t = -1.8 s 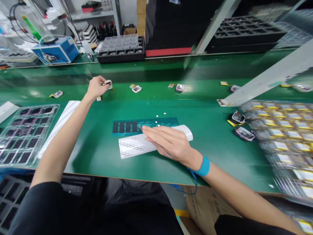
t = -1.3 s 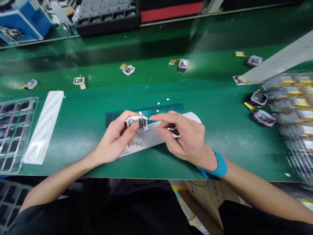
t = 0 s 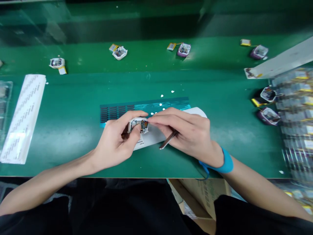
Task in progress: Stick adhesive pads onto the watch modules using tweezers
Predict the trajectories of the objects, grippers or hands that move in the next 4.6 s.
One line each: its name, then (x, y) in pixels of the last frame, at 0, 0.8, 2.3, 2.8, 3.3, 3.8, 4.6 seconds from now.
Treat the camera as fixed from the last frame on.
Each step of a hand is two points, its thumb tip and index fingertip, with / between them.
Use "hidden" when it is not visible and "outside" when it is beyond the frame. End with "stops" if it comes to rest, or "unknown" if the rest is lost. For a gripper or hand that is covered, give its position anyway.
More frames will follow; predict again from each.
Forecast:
metal tweezers: (167, 140) (166, 151) (167, 120) (173, 116) (166, 117) (182, 100) (181, 112)
white watch module with battery: (138, 126) (140, 133) (141, 135) (140, 122) (140, 122) (137, 118) (143, 129)
left hand: (140, 125)/(148, 120) (143, 131)/(149, 132) (146, 135)/(141, 131) (145, 117)/(138, 119) (144, 118)/(138, 118) (143, 119)/(140, 111) (150, 135)/(155, 123)
right hand: (157, 121)/(147, 123) (159, 124)/(148, 120) (147, 129)/(150, 131) (162, 104)/(156, 127) (149, 122)/(149, 133) (170, 91)/(161, 107) (167, 107)/(158, 121)

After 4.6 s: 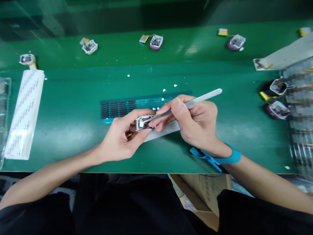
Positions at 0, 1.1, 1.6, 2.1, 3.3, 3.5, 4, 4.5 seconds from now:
metal tweezers: (185, 106) (184, 106) (178, 101) (172, 110) (178, 144) (175, 145) (177, 141) (180, 143)
white watch module with battery: (144, 124) (143, 124) (118, 99) (139, 117) (129, 102) (131, 105) (133, 104) (91, 66)
left hand: (152, 131)/(157, 118) (150, 129)/(155, 118) (119, 99)/(125, 99) (134, 117)/(141, 114) (133, 103)/(128, 105) (134, 105)/(127, 109) (135, 105)/(132, 95) (100, 70)/(94, 61)
right hand: (170, 100)/(160, 116) (168, 100)/(157, 116) (163, 99)/(154, 106) (154, 111)/(148, 114) (152, 131)/(139, 130) (150, 133)/(137, 131) (151, 131)/(137, 126) (156, 128)/(148, 119)

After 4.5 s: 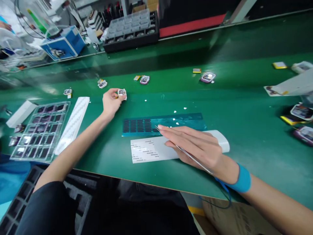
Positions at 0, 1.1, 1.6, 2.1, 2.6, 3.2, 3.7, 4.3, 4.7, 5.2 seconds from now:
metal tweezers: (185, 151) (183, 154) (176, 140) (163, 150) (177, 138) (178, 143) (169, 147) (174, 143) stops
white watch module with battery: (122, 95) (112, 91) stops
white watch module with battery: (102, 84) (88, 78) (155, 137) (156, 135) (158, 142) (154, 139) stops
left hand: (127, 96)/(123, 91) (95, 75)/(95, 80) (159, 136)/(161, 136) (154, 137)/(159, 132) (163, 142)/(165, 141) (160, 138)/(161, 138) (159, 138)/(161, 139) (160, 140)/(160, 135) (158, 139)/(159, 134) (158, 138)/(160, 133)
right hand: (168, 141)/(159, 130) (169, 144)/(161, 138) (166, 136)/(164, 131) (173, 138)/(161, 136) (174, 131)/(165, 132) (167, 135)/(162, 132) (176, 132)/(162, 129) (171, 133)/(164, 132) (177, 128)/(167, 130) (175, 131)/(166, 131)

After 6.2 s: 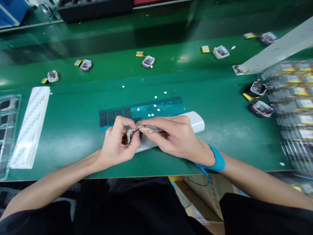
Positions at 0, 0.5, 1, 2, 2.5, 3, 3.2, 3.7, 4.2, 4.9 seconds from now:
metal tweezers: (156, 132) (156, 150) (157, 130) (156, 124) (156, 122) (156, 118) (165, 107) (165, 109) stops
white watch module with battery: (134, 135) (135, 135) (134, 137) (135, 125) (136, 126) (136, 126) (135, 124) (136, 129) stops
left hand: (138, 133)/(135, 131) (139, 131)/(136, 129) (139, 135)/(135, 133) (139, 123)/(138, 120) (138, 124)/(139, 122) (139, 123)/(139, 121) (139, 128)/(138, 121) (143, 136)/(142, 124) (144, 136)/(140, 127) (142, 132)/(140, 127)
right hand: (143, 130)/(139, 125) (155, 132)/(143, 129) (140, 133)/(138, 130) (144, 124)/(149, 139) (143, 125)/(146, 137) (146, 116)/(147, 131) (153, 106)/(151, 119) (152, 107)/(148, 121) (151, 108)/(148, 122) (151, 110)/(148, 124)

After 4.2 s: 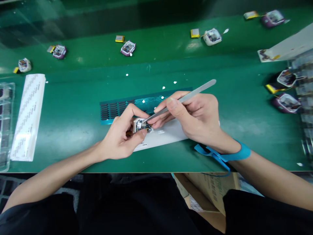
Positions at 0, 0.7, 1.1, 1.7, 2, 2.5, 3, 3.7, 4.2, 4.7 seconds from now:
metal tweezers: (180, 101) (180, 101) (194, 92) (170, 107) (184, 108) (192, 116) (172, 142) (171, 107) (189, 108) (173, 147)
white watch module with battery: (142, 125) (143, 125) (111, 99) (139, 119) (141, 118) (99, 78) (115, 98) (124, 104) (136, 113) (123, 104)
left hand: (150, 131)/(146, 121) (148, 127)/(146, 121) (115, 105)/(118, 97) (130, 121)/(140, 116) (131, 121)/(142, 116) (105, 77)/(113, 78) (129, 101)/(121, 108) (136, 108)/(124, 114) (140, 115)/(133, 121) (135, 107)/(126, 115)
right hand: (163, 99)/(157, 116) (162, 102)/(156, 118) (176, 87)/(163, 101) (154, 111)/(148, 115) (159, 109)/(149, 110) (167, 106)/(159, 101) (153, 128)/(143, 125) (157, 110)/(148, 113) (166, 104)/(155, 104) (151, 131)/(143, 128)

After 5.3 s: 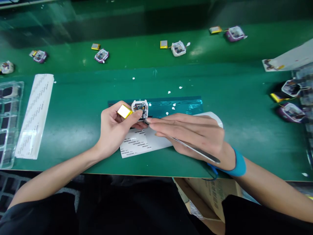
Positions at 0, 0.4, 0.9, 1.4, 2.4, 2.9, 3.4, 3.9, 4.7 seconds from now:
metal tweezers: (183, 143) (181, 141) (178, 147) (180, 160) (174, 157) (173, 146) (172, 137) (171, 149) (168, 150)
white watch module with battery: (140, 110) (135, 106) (33, 40) stops
purple watch module with battery: (40, 57) (40, 57) (43, 76) (44, 84) (66, 87) (82, 90) stops
purple watch module with battery: (101, 56) (101, 56) (101, 56) (101, 56) (85, 74) (65, 77) stops
white watch module with battery: (179, 48) (179, 48) (179, 48) (179, 48) (179, 48) (180, 40) (165, 130) (150, 123) (148, 124)
left hand: (146, 110)/(135, 117) (149, 110)/(139, 112) (57, 53)/(48, 47) (55, 76)/(51, 73) (98, 76)/(100, 77) (159, 52)/(156, 53) (159, 118)/(152, 108) (150, 125)/(156, 118) (149, 125)/(153, 120)
right hand: (161, 132)/(147, 132) (160, 130)/(148, 130) (161, 131)/(153, 128) (170, 141)/(154, 134) (157, 140)/(152, 133) (175, 120)/(161, 112) (166, 120)/(161, 120) (163, 125)/(155, 117) (164, 128)/(155, 123)

